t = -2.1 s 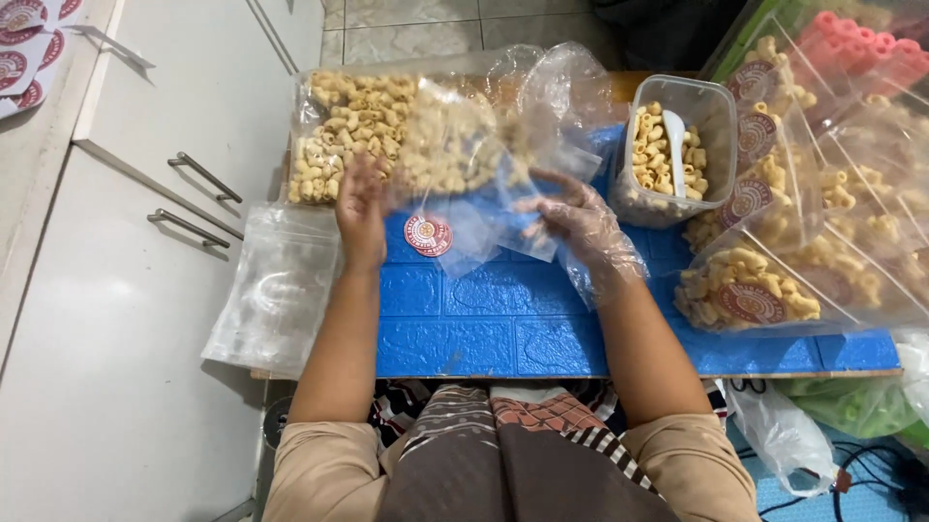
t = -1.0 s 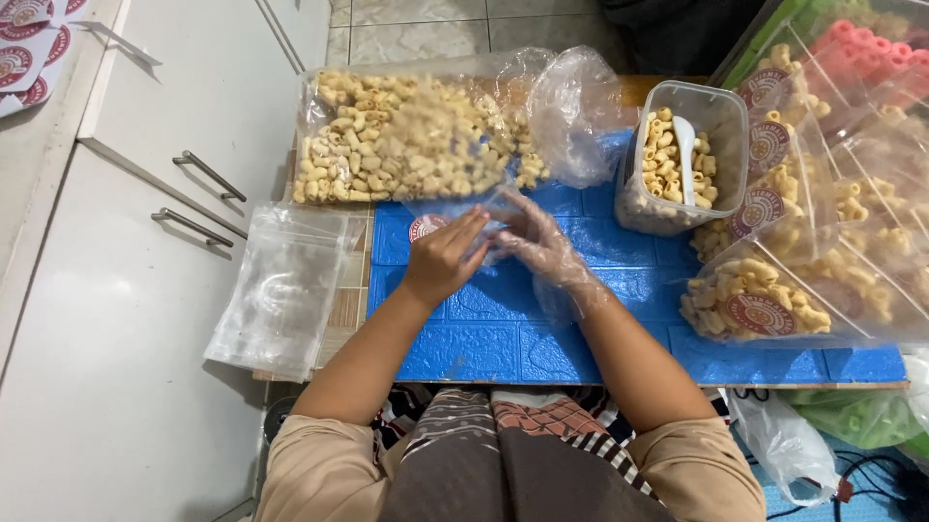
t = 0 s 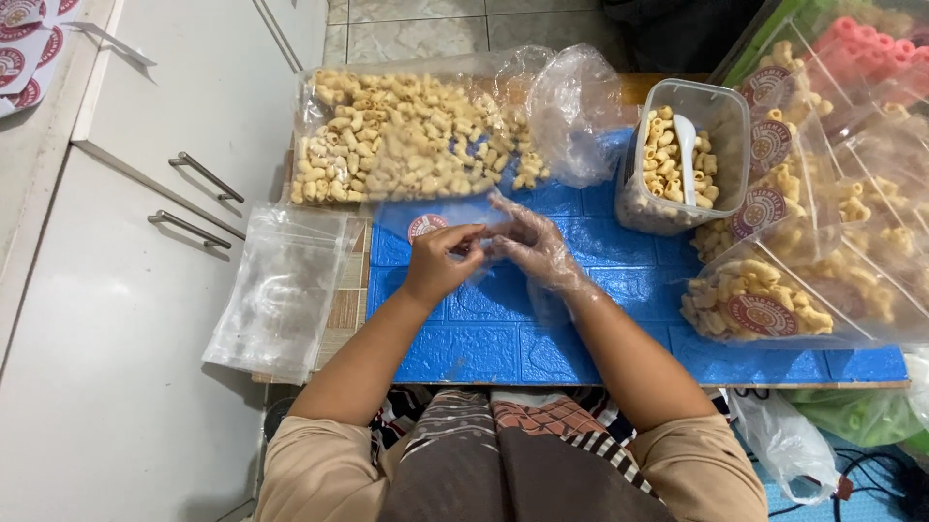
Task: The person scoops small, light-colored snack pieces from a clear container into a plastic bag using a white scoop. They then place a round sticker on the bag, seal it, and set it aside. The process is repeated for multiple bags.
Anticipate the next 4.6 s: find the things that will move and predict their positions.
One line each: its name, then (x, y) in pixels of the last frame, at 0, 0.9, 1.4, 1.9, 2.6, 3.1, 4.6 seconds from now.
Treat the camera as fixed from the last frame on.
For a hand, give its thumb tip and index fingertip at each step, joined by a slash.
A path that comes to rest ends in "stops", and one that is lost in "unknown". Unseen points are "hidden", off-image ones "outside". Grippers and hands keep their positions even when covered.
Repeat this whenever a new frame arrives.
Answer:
clear plastic pouch: (433, 188) (425, 197) (444, 205) (472, 222) (510, 235) (516, 235) (520, 253)
left hand: (477, 245)/(485, 228) (491, 248)/(487, 244) (509, 259)/(508, 259) (536, 289)/(538, 283) (483, 222)/(459, 165) (460, 203)/(457, 190) (457, 219)/(473, 190)
right hand: (491, 242)/(488, 198) (502, 237)/(484, 218) (490, 245)/(473, 201) (472, 226)/(467, 174) (479, 249)/(467, 185) (492, 242)/(485, 181) (470, 230)/(448, 202)

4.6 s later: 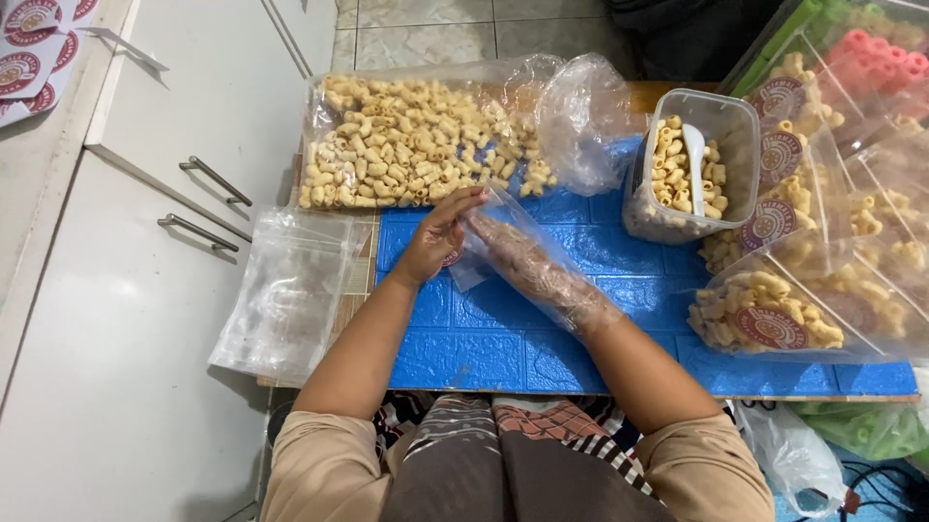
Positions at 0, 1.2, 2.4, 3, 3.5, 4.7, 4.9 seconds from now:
clear plastic pouch: (527, 261) (529, 260) (476, 222) (459, 243) (459, 233) (455, 210) (451, 211)
clear container of snacks: (692, 167) (692, 167) (692, 167) (692, 167) (692, 167) (604, 250) (557, 247)
left hand: (465, 227)/(481, 198) (449, 226)/(474, 186) (389, 181)/(391, 193) (502, 310)/(543, 225) (505, 269)/(505, 187) (483, 236)/(442, 149) (480, 236)/(438, 148)
right hand: (477, 237)/(456, 208) (478, 268)/(458, 228) (522, 265)/(494, 226) (532, 253)/(520, 248) (548, 222)/(536, 218) (576, 265)/(593, 271) (557, 272)/(560, 260)

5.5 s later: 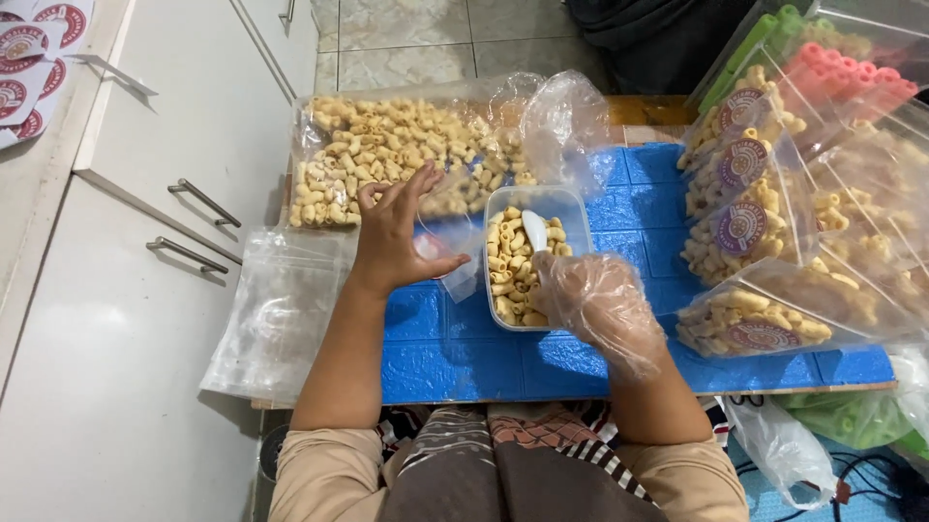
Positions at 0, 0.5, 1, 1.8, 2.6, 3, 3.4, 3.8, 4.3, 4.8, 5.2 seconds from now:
white plastic scoop: (539, 241) (558, 216) (564, 210) (554, 230) (574, 194) (566, 235) (556, 229) (554, 230) (573, 212) (561, 205) (568, 243)
left hand: (467, 260)/(429, 166) (461, 298)/(443, 184) (466, 283)/(442, 180) stops
right hand: (527, 264)/(537, 278) (578, 223)/(580, 216) (581, 185)/(587, 165) (576, 193)/(582, 180) (644, 176)/(651, 172) (585, 184)/(574, 176) (578, 190)/(581, 183) (577, 192)/(581, 187) (614, 174)/(616, 168) (616, 183)/(620, 186) (578, 190)/(565, 186)

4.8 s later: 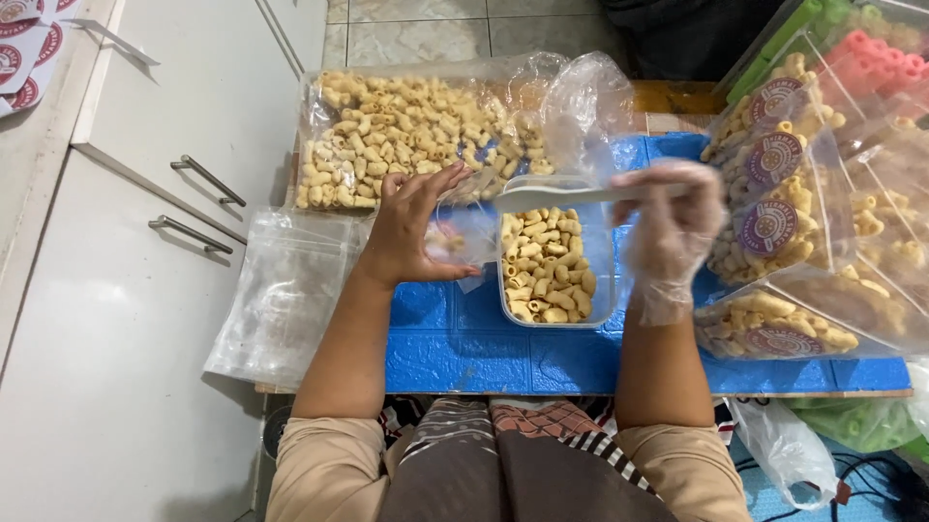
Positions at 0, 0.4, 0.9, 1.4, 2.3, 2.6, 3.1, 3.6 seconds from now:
white plastic scoop: (581, 196) (586, 235) (583, 220) (597, 197) (618, 192) (595, 196) (579, 216) (579, 216)
right hand: (646, 175)/(650, 179) (603, 181)/(590, 176) (608, 178)/(605, 174) (647, 153)/(648, 147) (695, 164)/(699, 159) (615, 164)/(609, 173) (603, 175)/(595, 173) (616, 163)/(615, 166)

